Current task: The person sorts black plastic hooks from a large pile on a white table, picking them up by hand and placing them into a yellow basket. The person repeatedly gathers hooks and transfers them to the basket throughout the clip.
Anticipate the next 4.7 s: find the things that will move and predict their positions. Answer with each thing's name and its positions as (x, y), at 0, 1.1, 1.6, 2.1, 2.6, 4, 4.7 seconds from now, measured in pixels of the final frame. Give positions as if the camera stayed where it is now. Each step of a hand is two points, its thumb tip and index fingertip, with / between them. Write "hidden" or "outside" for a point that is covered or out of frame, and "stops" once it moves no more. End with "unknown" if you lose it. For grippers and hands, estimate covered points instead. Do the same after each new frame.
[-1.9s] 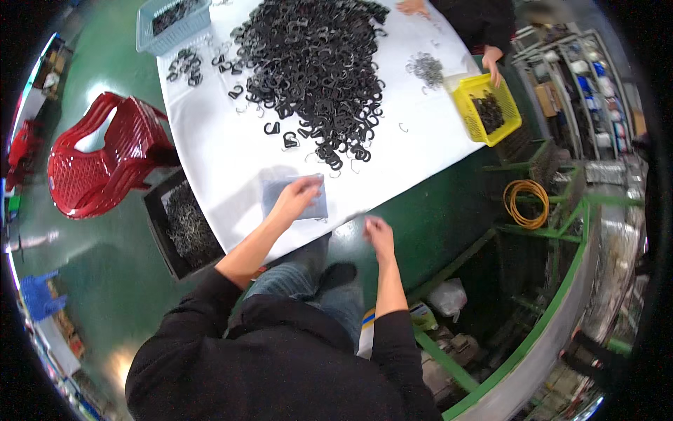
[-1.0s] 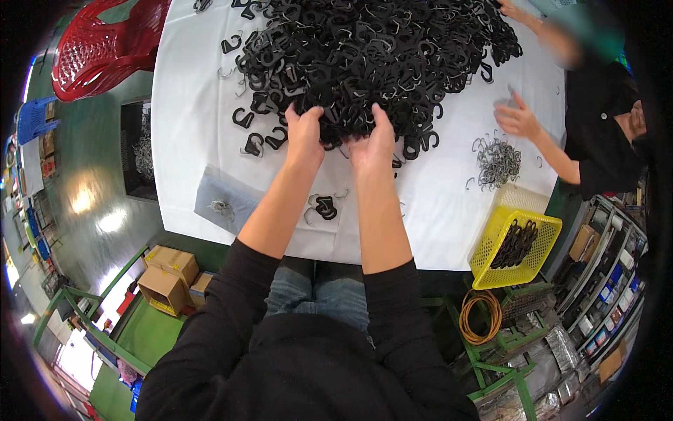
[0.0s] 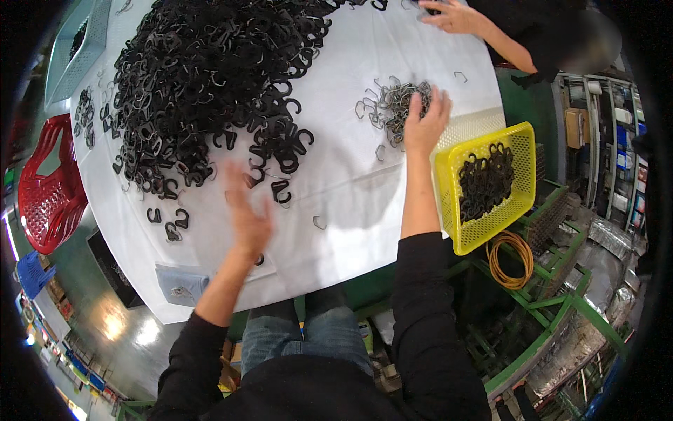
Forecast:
blue-gray plastic-wrapped pad: (183, 286) (183, 286) (183, 286) (183, 286) (183, 286) (424, 207) (398, 209)
heap of silver metal clips: (400, 111) (328, 218) (328, 218) (328, 218) (328, 218) (322, 217) (262, 246)
small cluster of black plastic hooks: (249, 256) (249, 256) (246, 252) (240, 262) (238, 265) hidden hidden
left hand: (265, 195)/(238, 162) (308, 242)/(307, 218) (257, 253)/(249, 236) (245, 274)/(233, 264) (233, 266)/(230, 256) (391, 199)/(380, 186) (239, 255)/(233, 238)
right hand: (415, 93)/(433, 85) (335, 210)/(341, 193) (278, 238)/(276, 227) (248, 252)/(243, 237) (244, 261)/(251, 261) (325, 207)/(337, 180) (291, 238)/(293, 214)

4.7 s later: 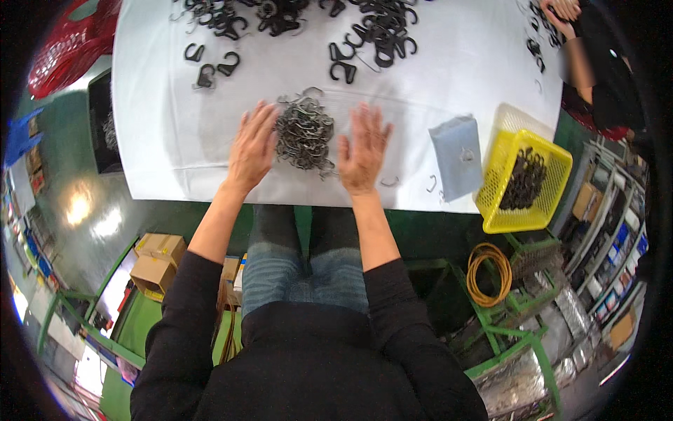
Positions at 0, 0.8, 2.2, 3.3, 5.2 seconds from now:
heap of silver metal clips: (304, 134) (270, 123) hidden hidden hidden
tangled batch of black plastic hooks: hidden hidden hidden (319, 42) (323, 97)
left hand: (272, 134)/(277, 110) (295, 171)/(273, 129) (115, 189)/(109, 178) (300, 22)/(299, 22) (313, 72)/(312, 62)
right hand: (344, 135)/(359, 112) (272, 120)/(273, 96) (163, 129)/(162, 103) (318, 28)/(340, 15) (372, 68)/(379, 68)

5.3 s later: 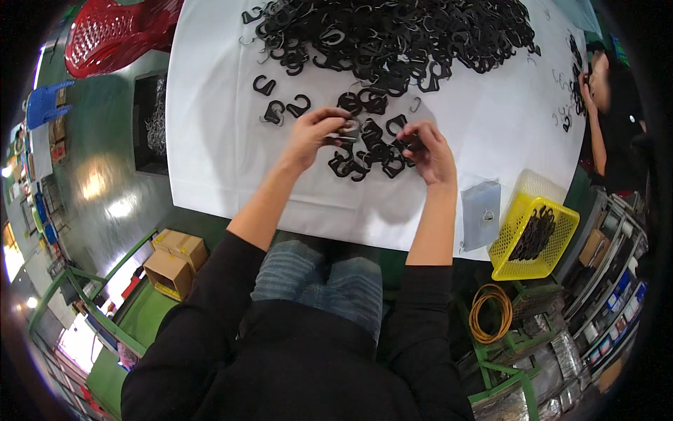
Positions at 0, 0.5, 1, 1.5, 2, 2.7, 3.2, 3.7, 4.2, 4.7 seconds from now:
yellow plastic basket: (533, 237) (533, 237) (533, 237) (533, 237) (533, 237) (533, 237) (533, 237) (521, 225) (512, 223) (529, 236)
handful of black plastic hooks: (413, 143) (376, 124) (360, 101) (379, 130) (325, 136) (441, 182) (540, 247) hidden hidden hidden
handful of black plastic hooks: hidden (284, 109) (273, 98) (262, 81) (242, 114) (338, 134) (544, 234) hidden hidden hidden
left hand: (342, 124)/(347, 114) (293, 109)/(284, 96) (275, 94)/(277, 95) (274, 81)/(256, 78) (241, 96)/(250, 97) (350, 139)/(340, 136) (541, 245)/(548, 220) (319, 177)/(320, 164) (333, 194)/(335, 186) (348, 189)/(351, 180)
right hand: (413, 123)/(409, 124) (363, 121)/(368, 122) (345, 111)/(357, 104) (383, 111)/(368, 105) (321, 133)/(329, 127) (438, 179)/(439, 177) (537, 243)/(547, 247) (534, 250)/(532, 248) (534, 247)/(531, 249) (548, 243)/(547, 245)

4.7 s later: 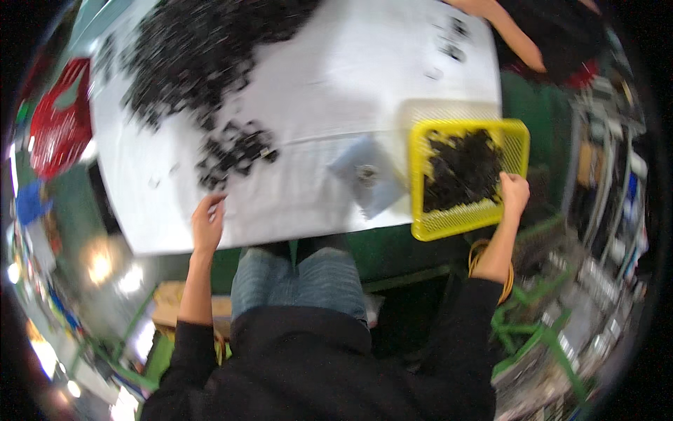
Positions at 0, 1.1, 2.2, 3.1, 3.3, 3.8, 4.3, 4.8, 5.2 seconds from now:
small bunch of black plastic hooks: hidden (302, 135) (316, 138) hidden hidden (286, 155) (262, 156) (446, 188) hidden
small bunch of black plastic hooks: hidden hidden hidden (213, 163) (200, 188) (228, 170) (212, 192) (410, 165) hidden
left hand: (221, 203)/(222, 194) (243, 131)/(234, 132) (262, 126)/(251, 125) (226, 161)/(221, 158) (201, 171)/(207, 166) (242, 179)/(231, 171) (221, 188)/(222, 182) (413, 169)/(410, 155) (388, 125)/(388, 104)
right hand: (497, 176)/(499, 179) (299, 125)/(305, 115) (297, 137)/(306, 132) (263, 170)/(276, 156) (249, 144)/(262, 128) (277, 161)/(272, 147) (266, 160)/(269, 152) (443, 172)/(446, 171) (392, 206)/(401, 197)

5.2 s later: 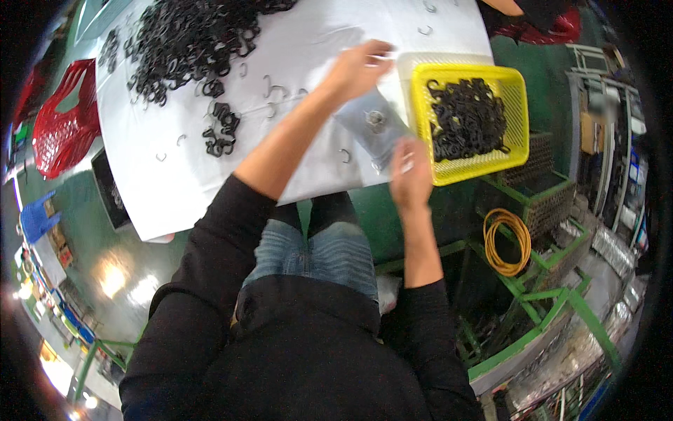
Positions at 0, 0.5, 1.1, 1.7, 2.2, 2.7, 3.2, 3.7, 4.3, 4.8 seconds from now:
stack of black plastic hooks: hidden hidden hidden (266, 102) (237, 109) (247, 115) (232, 127) (245, 129) (276, 143) (450, 132)
few black plastic hooks: hidden hidden (203, 150) (195, 167) (210, 165) (214, 161) (188, 180) (213, 163) (215, 161) (427, 109)
left hand: (388, 65)/(386, 50) (228, 140)/(207, 131) (190, 146)/(187, 136) (193, 152)/(198, 150) (211, 161)/(205, 160) (236, 142)/(225, 138) (182, 167)/(187, 161) (219, 165)/(211, 168) (222, 163)/(213, 164) (428, 119)/(417, 103)
right hand: (403, 152)/(410, 141) (235, 111)/(238, 95) (243, 103)/(257, 101) (244, 92)/(248, 93) (231, 109)/(240, 102) (241, 121)/(249, 112) (231, 129)/(243, 116) (243, 122)/(235, 116) (267, 117)/(263, 129) (470, 107)/(450, 109)

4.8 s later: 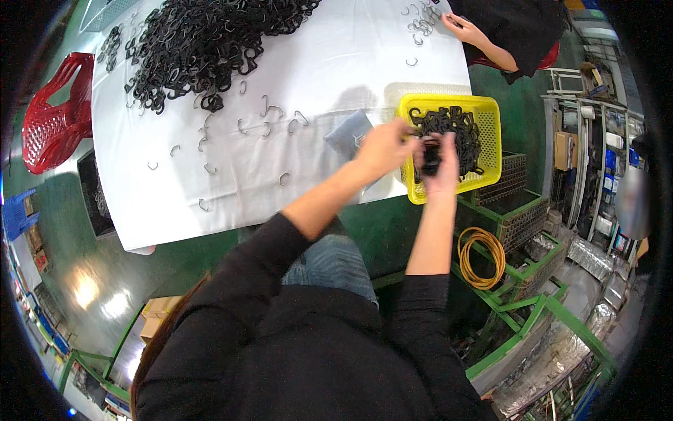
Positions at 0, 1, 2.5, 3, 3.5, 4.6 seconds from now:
large clump of black plastic hooks: hidden hidden (249, 79) (217, 92) (272, 100) (254, 127)
left hand: (411, 144)/(402, 129) (224, 136)/(217, 117) (128, 145)/(123, 136) (188, 73)/(196, 74) (169, 107)/(175, 116) (209, 119)/(215, 119)
right hand: (448, 134)/(430, 135) (408, 161)/(413, 151) (261, 78)/(276, 75) (200, 78)/(212, 68) (262, 96)/(267, 89) (250, 89)/(260, 79)

